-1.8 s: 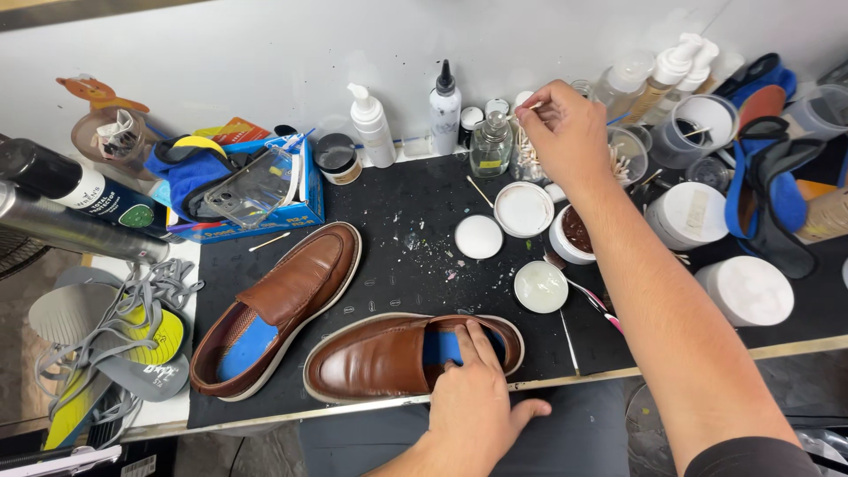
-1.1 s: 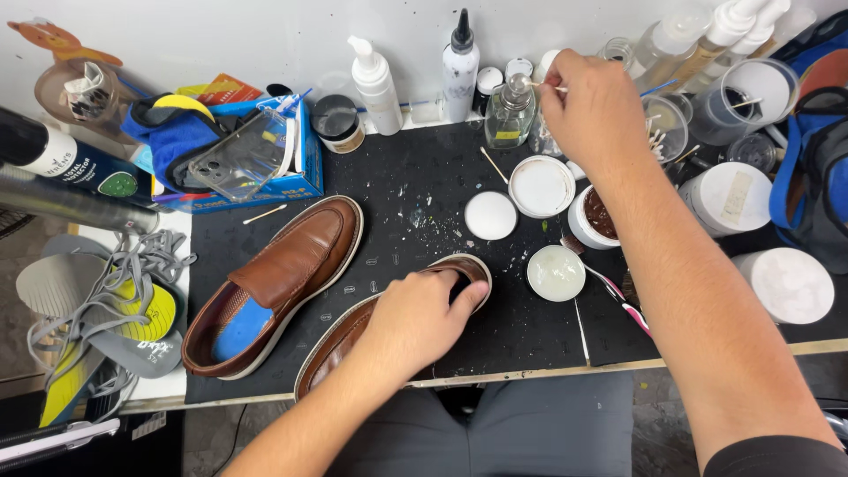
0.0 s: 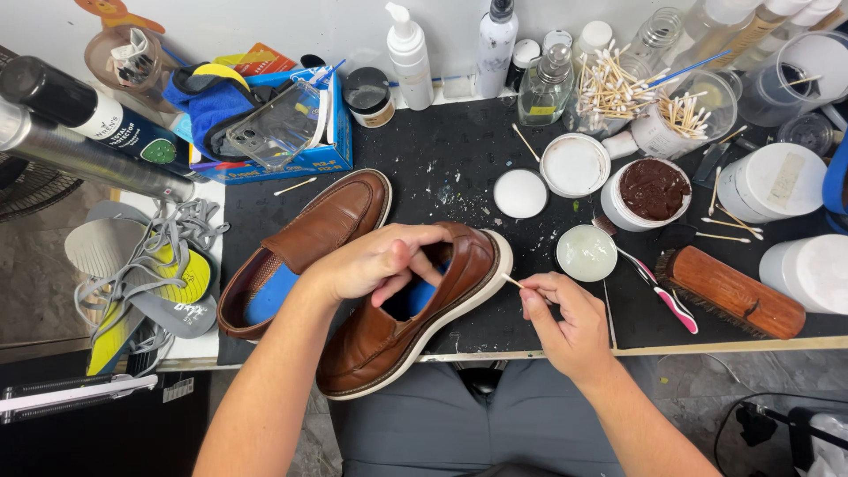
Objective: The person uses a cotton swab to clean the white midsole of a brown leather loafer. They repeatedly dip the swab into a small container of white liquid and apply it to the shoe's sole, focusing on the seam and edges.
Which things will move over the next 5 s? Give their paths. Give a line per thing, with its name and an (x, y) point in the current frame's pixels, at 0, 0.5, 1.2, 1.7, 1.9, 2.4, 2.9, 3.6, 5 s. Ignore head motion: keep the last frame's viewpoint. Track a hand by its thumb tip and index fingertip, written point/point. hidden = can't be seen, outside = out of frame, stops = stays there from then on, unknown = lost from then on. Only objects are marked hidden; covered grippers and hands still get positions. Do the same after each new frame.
wooden cotton swab: (518, 284) (512, 284) (501, 288) (473, 309) (487, 295) (490, 295) (469, 307) (495, 281) hidden
left hand: (391, 245)/(455, 241) (419, 205)/(462, 242) (421, 197)/(463, 241) stops
right hand: (527, 292)/(525, 285) (521, 296)/(517, 290) (515, 291)/(508, 286) (488, 314)/(485, 304) (490, 309)/(485, 300) (491, 300)/(487, 295) (483, 308)/(477, 303) (494, 297)/(485, 293) (680, 81)/(684, 64)

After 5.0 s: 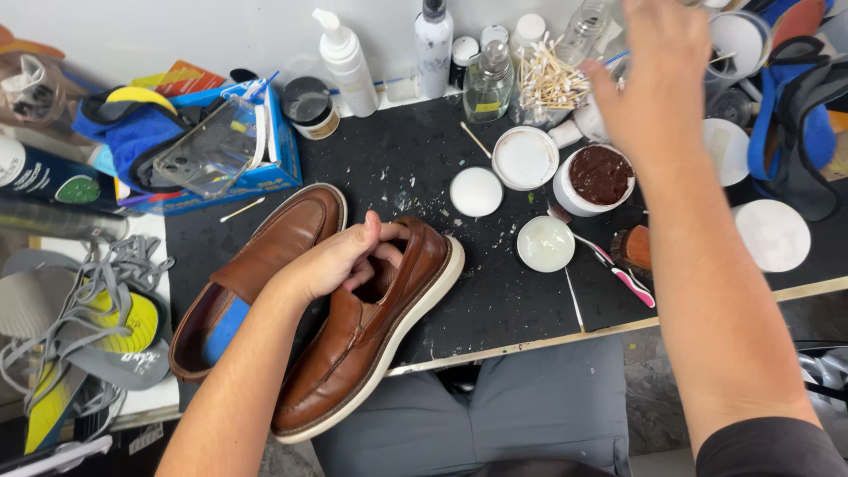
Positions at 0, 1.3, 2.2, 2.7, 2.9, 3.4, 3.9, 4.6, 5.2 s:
wooden cotton swab: hidden hidden (530, 128) (505, 141) stops
wooden cotton swab: hidden hidden hidden (534, 10) (528, 12) (531, 12) (531, 12) (518, 41) (554, 90)
left hand: (370, 212)/(411, 236) (326, 207)/(402, 217) (334, 210)/(406, 221) stops
right hand: (608, 72)/(610, 55) (635, 94)/(655, 77) (537, 134)/(525, 119) (498, 55)/(516, 27) (492, 57)/(512, 37) (499, 63)/(529, 46) (496, 66)/(513, 43) (531, 45)/(537, 50) (538, 92)/(547, 84)

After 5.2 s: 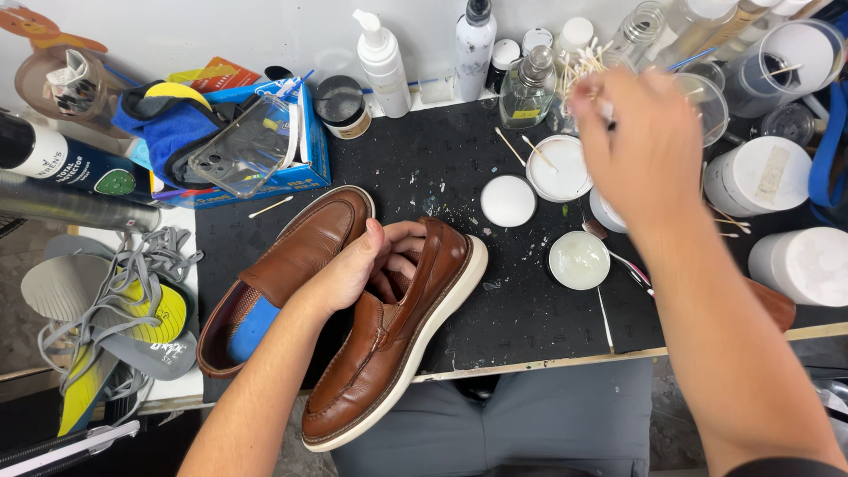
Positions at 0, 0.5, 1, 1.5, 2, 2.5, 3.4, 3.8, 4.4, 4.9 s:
brown leather loafer: (392, 333) (397, 329) (399, 326) (397, 326) (394, 326) (393, 326) (397, 323) (399, 320) stops
wooden cotton swab: (603, 109) (493, 265) (490, 249) (485, 275) (462, 303) (439, 332) (445, 317) (454, 315) (422, 392) (404, 419)
right hand: (585, 110)/(595, 102) (502, 276)/(498, 272) (507, 262)/(497, 259) (499, 284)/(488, 275) (474, 313)/(473, 307) (453, 335)/(449, 329) (459, 329)/(449, 321) (470, 325)/(469, 314) (434, 403)/(433, 389) (418, 418)/(416, 407)

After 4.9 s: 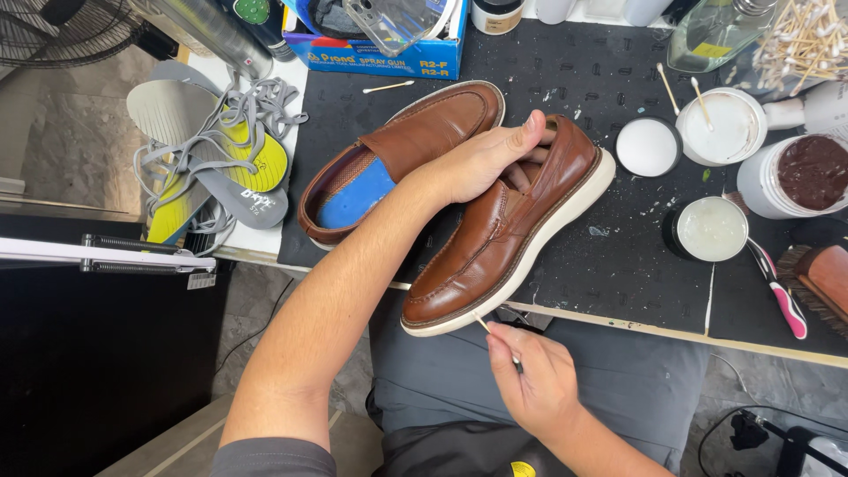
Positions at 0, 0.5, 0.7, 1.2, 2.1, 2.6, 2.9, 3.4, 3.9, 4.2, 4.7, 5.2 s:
brown leather loafer: (507, 229) (507, 230) (508, 229) (508, 228) (514, 230) (539, 261) (529, 250) (568, 226) (569, 237) (573, 233) stops
wooden cotton swab: (488, 330) (500, 319) (494, 325) (474, 341) (611, 327) outside outside (793, 241) (646, 331) (645, 333) (638, 339) (651, 358)
left hand: (531, 116)/(567, 141) (529, 121)/(562, 149) (529, 120)/(561, 147) (533, 117)/(566, 145) (553, 134)/(543, 171) (633, 260)/(559, 204) (621, 256)/(527, 251) (575, 136)/(528, 196) (555, 181)/(525, 212) (557, 193)/(537, 206) (559, 196)/(529, 212) (567, 200)/(524, 211)
right hand: (501, 333)/(505, 321) (502, 333)/(506, 317) (500, 335)/(502, 322) (476, 346)/(478, 336) (601, 336)/(599, 333) outside outside (821, 215)/(828, 207) (667, 340)/(662, 329) (662, 342)/(657, 331) (654, 352)/(653, 342) (668, 363)/(674, 354)

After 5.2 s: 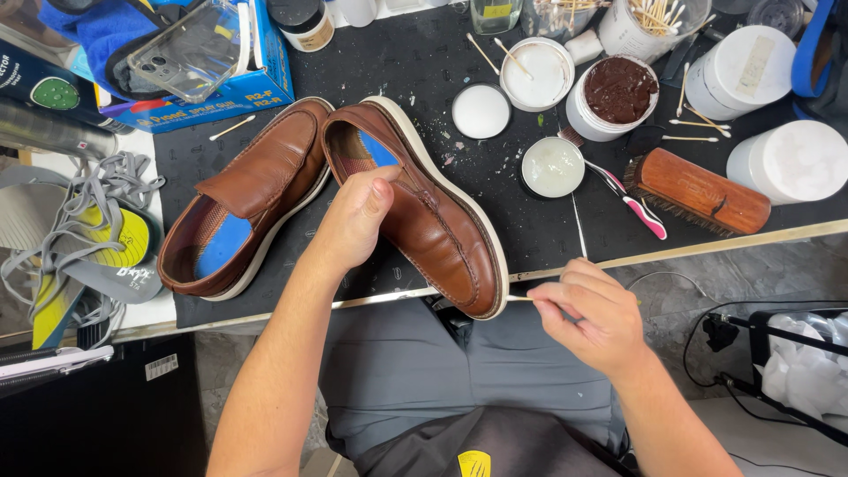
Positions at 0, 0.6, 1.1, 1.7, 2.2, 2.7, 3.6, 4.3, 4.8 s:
wooden cotton swab: (522, 298) (522, 289) (521, 299) (520, 307) (534, 304) (525, 301) (524, 294) (519, 107) outside
left hand: (378, 186)/(379, 203) (386, 187)/(384, 204) (386, 186)/(386, 203) (384, 188)/(407, 181) (378, 227)/(411, 110) (376, 234)/(396, 112) (386, 237)/(404, 111) (368, 246)/(387, 174) (369, 235)/(396, 175)
right hand: (538, 298)/(536, 288) (538, 295)/(539, 285) (536, 299)/(537, 292) (533, 312)/(535, 304) (543, 304)/(546, 297) (535, 304)/(536, 297) (527, 297)/(525, 290) (569, 16)/(573, 20) outside

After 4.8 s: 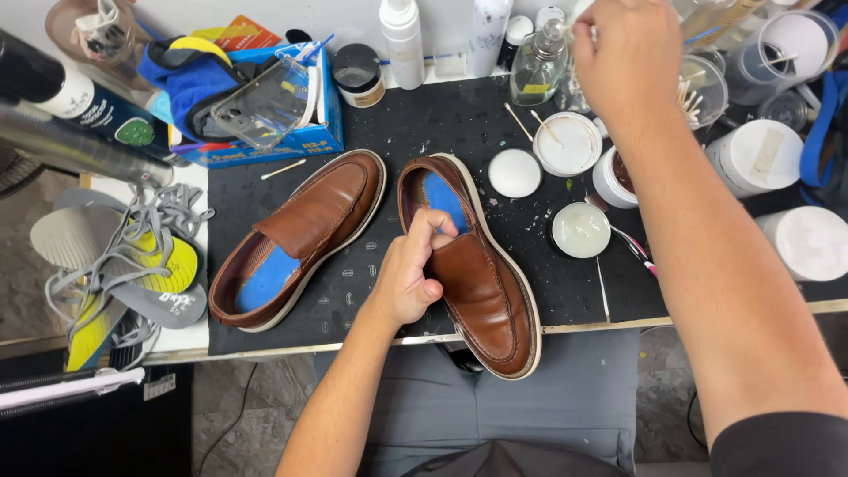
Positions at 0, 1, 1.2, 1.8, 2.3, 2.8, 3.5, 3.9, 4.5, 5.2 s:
brown leather loafer: (470, 265) (485, 270) (482, 270) (488, 271) (491, 258) (490, 259) (460, 270) (442, 270) stops
wooden cotton swab: (567, 29) (545, 353) (539, 365) (543, 362) (554, 346) (567, 363) (573, 308) (497, 303) (503, 287) (499, 281)
left hand: (433, 290)/(446, 229) (441, 288)/(457, 226) (432, 291)/(452, 229) (457, 287)/(474, 239) (527, 257)/(488, 228) (497, 301)/(459, 240) (310, 189)/(409, 227) (292, 195)/(398, 230) (297, 198)/(411, 232) (304, 203)/(425, 234)
right hand: (583, 24)/(587, 27) (550, 358)/(547, 353) (548, 363)/(546, 360) (549, 370)/(547, 359) (550, 356)/(550, 348) (577, 366)/(578, 360) (576, 316)/(578, 307) (504, 313)/(509, 304) (513, 293)/(518, 286) (514, 284)/(514, 275)

